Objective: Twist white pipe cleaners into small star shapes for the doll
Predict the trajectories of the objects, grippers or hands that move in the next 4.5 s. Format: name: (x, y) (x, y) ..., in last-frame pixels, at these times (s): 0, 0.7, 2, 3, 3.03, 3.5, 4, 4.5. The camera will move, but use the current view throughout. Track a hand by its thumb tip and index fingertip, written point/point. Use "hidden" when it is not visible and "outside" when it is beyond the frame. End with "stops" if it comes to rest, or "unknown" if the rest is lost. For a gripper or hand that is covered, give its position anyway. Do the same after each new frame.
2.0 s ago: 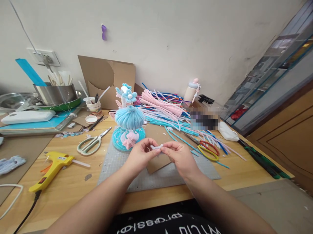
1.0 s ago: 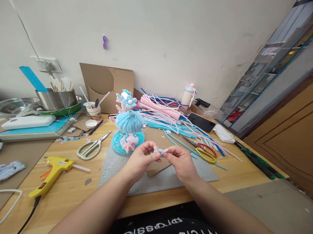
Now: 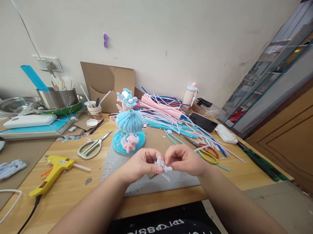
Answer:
white pipe cleaner star: (162, 164) (161, 151) (160, 150) (159, 154) (159, 152) (158, 151) (161, 153) (159, 150)
left hand: (164, 170)/(162, 165) (162, 152)/(160, 150) (162, 152)/(159, 149) (162, 156)/(160, 156) (161, 154)/(159, 155) (163, 155)/(160, 152) (163, 154)/(160, 154) (160, 150)/(156, 149)
right hand: (166, 166)/(167, 165) (163, 151)/(165, 151) (164, 152)/(165, 152) (164, 156)/(165, 155) (164, 155)/(164, 153) (161, 153)/(162, 153) (167, 151)/(165, 153) (161, 153)/(166, 155)

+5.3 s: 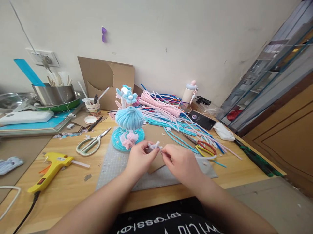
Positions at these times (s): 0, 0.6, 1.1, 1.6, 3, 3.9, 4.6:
white pipe cleaner star: (155, 146) (158, 153) (156, 147) (161, 151) (154, 144) (158, 153) (158, 151)
left hand: (161, 149)/(158, 148) (162, 155)/(161, 156) (163, 150)/(159, 149) (162, 153)/(160, 153) (159, 147)/(155, 143) (161, 157)/(160, 154) (161, 155)/(160, 152)
right hand: (165, 153)/(164, 157) (163, 155)/(163, 153) (163, 148)/(164, 149) (163, 150)/(164, 152) (159, 147)/(159, 148) (164, 154)/(163, 153) (163, 155)/(161, 152)

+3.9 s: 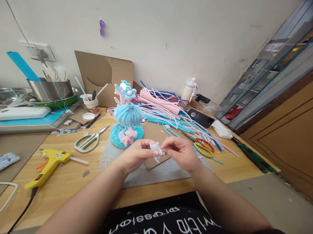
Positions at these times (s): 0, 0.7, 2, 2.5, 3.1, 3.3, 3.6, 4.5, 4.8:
white pipe cleaner star: (156, 150) (157, 147) (157, 145) (157, 145) (159, 147) (158, 146) (157, 147) (157, 143) (156, 140)
left hand: (160, 153)/(158, 151) (159, 151)/(158, 148) (159, 147)/(158, 144) (160, 147)/(159, 144) (161, 149)/(159, 147) (163, 150)/(159, 146) (165, 151)/(161, 145) (158, 143)/(154, 140) (159, 143)/(158, 137)
right hand: (162, 150)/(162, 150) (161, 152)/(160, 148) (162, 148)/(163, 148) (163, 148)/(163, 148) (163, 148)/(165, 150) (162, 147)/(164, 149) (162, 147)/(162, 149) (162, 146)/(163, 146) (163, 141)/(163, 144)

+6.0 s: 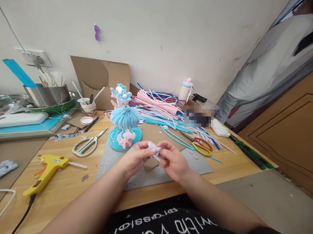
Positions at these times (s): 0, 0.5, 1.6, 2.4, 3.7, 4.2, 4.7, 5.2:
white pipe cleaner star: (154, 150) (153, 146) (155, 145) (156, 155) (156, 147) (153, 146) (162, 164) (158, 155)
left hand: (157, 151)/(157, 151) (159, 149)/(155, 147) (153, 144)/(151, 143) (160, 160)/(159, 161) (158, 149)/(156, 149) (157, 148)/(154, 146) (166, 171)/(159, 166) (164, 162)/(153, 152)
right hand: (160, 149)/(159, 149) (158, 147)/(160, 148) (157, 148)/(161, 148) (162, 156)/(162, 157) (161, 148)/(159, 149) (162, 151)/(159, 151) (162, 159)/(162, 155) (161, 158)/(163, 156)

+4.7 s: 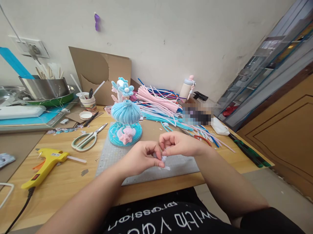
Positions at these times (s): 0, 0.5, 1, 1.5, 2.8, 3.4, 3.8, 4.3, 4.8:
white pipe cleaner star: (163, 159) (159, 151) (157, 146) (154, 142) (154, 147) (156, 149) (157, 146) (155, 143) (155, 142)
left hand: (167, 166)/(160, 161) (166, 157)/(154, 147) (166, 154)/(160, 153) (163, 145)/(159, 148) (161, 152)/(156, 155) (157, 148)/(158, 150) (162, 152)/(158, 152) (162, 146)/(158, 144) (155, 140)/(153, 141)
right hand: (163, 155)/(163, 151) (162, 153)/(164, 152) (162, 146)/(166, 147) (162, 144)/(162, 146) (163, 150)/(161, 151) (159, 153)/(161, 149) (161, 148)/(163, 148) (163, 141)/(160, 143) (160, 146)/(161, 144)

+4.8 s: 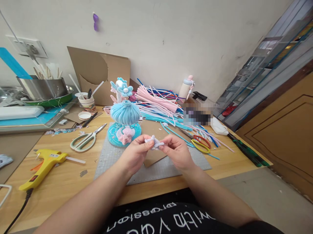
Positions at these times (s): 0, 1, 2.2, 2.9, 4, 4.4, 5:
white pipe cleaner star: (154, 142) (156, 156) (153, 143) (159, 163) (155, 142) (154, 144) (151, 144)
left hand: (154, 141)/(152, 142) (161, 164)/(160, 161) (160, 147)/(155, 146) (160, 167)/(161, 165) (159, 145)/(154, 143) (155, 143)/(152, 143) (160, 147)/(155, 147)
right hand: (160, 146)/(160, 145) (163, 161)/(163, 159) (164, 148)/(162, 151) (162, 164)/(163, 157) (162, 141)/(161, 145) (163, 144)/(160, 144) (163, 148)/(159, 149)

